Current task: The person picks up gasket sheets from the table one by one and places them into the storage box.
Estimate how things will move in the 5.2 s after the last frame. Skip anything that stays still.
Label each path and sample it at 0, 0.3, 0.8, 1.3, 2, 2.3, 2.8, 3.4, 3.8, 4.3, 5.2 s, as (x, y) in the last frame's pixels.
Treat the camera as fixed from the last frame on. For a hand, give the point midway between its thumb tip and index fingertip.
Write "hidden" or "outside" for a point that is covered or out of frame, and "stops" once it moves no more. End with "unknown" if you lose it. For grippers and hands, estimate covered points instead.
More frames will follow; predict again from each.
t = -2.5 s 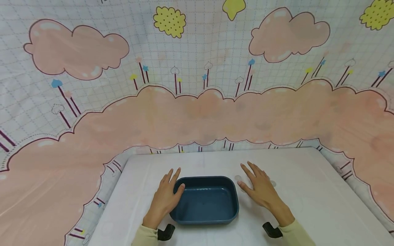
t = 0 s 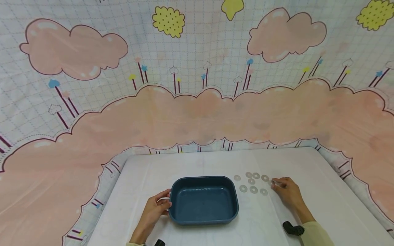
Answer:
small-holed silver gasket washer: (272, 183) (271, 183) (272, 184) (268, 179) (246, 172) (237, 172) (222, 175) (203, 180) (196, 183) (189, 188) (188, 195)
right hand: (269, 183) (269, 184) (270, 183) (266, 176) (243, 171) (234, 170) (220, 172) (200, 177) (194, 180) (187, 185) (184, 192)

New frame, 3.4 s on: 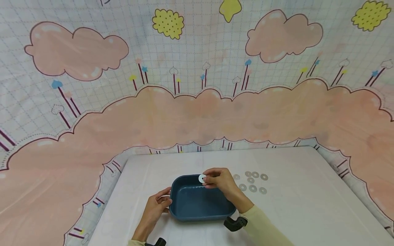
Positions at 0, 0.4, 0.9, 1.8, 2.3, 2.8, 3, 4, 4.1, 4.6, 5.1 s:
small-holed silver gasket washer: (203, 178) (196, 182) (189, 187) (188, 193) stops
right hand: (199, 176) (194, 179) (187, 184) (184, 191) (185, 190) (187, 188) (190, 183) (217, 168) (220, 168) (235, 167) (248, 169)

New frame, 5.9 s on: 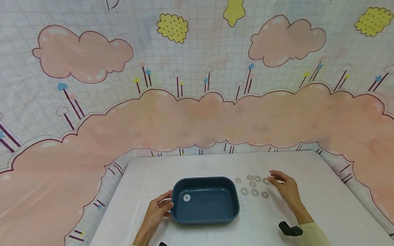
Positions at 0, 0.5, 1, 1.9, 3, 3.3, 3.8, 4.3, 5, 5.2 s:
silver ring gasket washer: (266, 180) (266, 180) (266, 180) (266, 181) (266, 181) (263, 180) (258, 178) (250, 176) (235, 178) (230, 179)
right hand: (265, 174) (267, 178) (265, 179) (263, 181) (264, 181) (260, 179) (255, 176) (247, 175) (232, 176) (227, 178)

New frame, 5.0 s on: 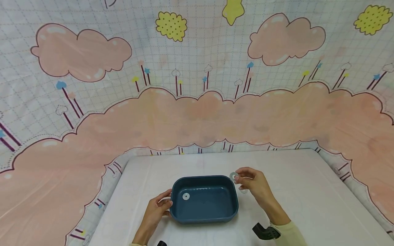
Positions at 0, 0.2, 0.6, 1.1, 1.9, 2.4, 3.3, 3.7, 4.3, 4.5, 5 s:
silver ring gasket washer: (234, 176) (229, 178) (220, 179) (210, 180) (199, 187) (196, 189) (195, 194) stops
right hand: (231, 175) (226, 176) (218, 178) (208, 179) (197, 185) (194, 188) (194, 191) (195, 190) (201, 184) (204, 183) (218, 180)

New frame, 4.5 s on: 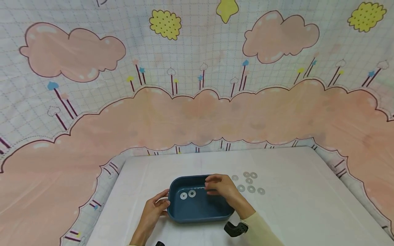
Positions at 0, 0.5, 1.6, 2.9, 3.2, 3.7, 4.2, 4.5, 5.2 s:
right hand: (201, 182) (215, 179) (242, 177) (255, 174) (254, 173) (253, 174) stops

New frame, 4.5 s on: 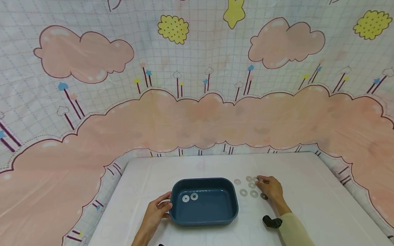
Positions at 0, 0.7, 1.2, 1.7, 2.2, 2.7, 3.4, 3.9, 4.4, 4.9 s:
silver ring gasket washer: (256, 180) (256, 180) (259, 181) (260, 180) (262, 180) (258, 180) (249, 179) (239, 179) (227, 180) (219, 182)
right hand: (254, 180) (254, 180) (256, 180) (258, 179) (260, 179) (257, 177) (246, 176) (235, 177) (225, 178) (217, 179)

